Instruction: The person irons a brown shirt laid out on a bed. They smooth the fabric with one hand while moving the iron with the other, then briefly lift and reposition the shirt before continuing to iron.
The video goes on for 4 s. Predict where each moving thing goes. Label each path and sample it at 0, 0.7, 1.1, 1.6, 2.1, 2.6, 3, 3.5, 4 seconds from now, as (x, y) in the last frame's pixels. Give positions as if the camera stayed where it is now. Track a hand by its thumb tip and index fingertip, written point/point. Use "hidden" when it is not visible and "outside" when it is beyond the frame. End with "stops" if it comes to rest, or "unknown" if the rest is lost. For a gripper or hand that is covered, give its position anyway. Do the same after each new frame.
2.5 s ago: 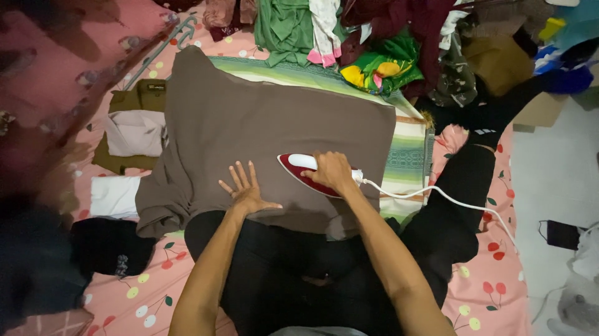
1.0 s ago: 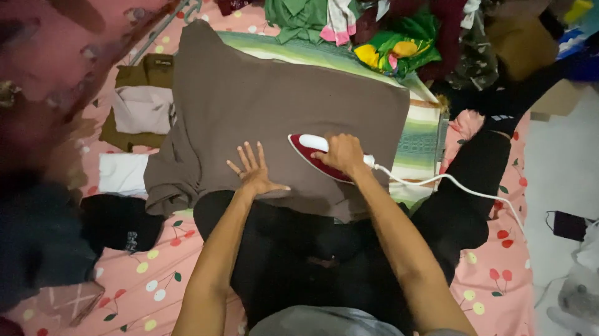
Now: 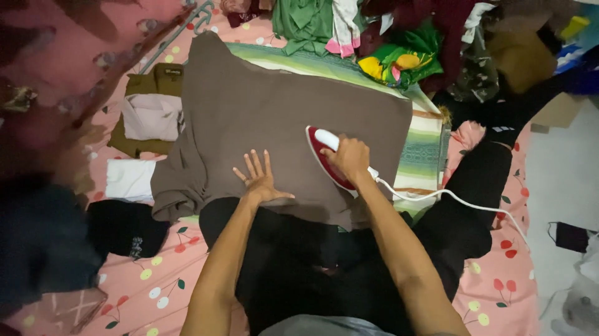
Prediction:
red and white clothes iron: (336, 159) (335, 157) (340, 151) (338, 154) (339, 154) (329, 159) (313, 150) (306, 143) (307, 135)
left hand: (293, 200)/(265, 151) (294, 200)/(266, 151) (292, 199)/(265, 151) (293, 200)/(265, 151) (294, 200)/(265, 150) (294, 201)/(265, 150) (291, 200)/(258, 151) (283, 182)/(244, 141) (284, 185)/(246, 142)
right hand: (322, 153)/(341, 148) (320, 152)/(339, 146) (326, 142)/(346, 142) (323, 149)/(342, 142) (322, 148)/(343, 145) (314, 159)/(330, 149) (299, 145)/(317, 139) (293, 143)/(310, 134) (292, 135)/(309, 123)

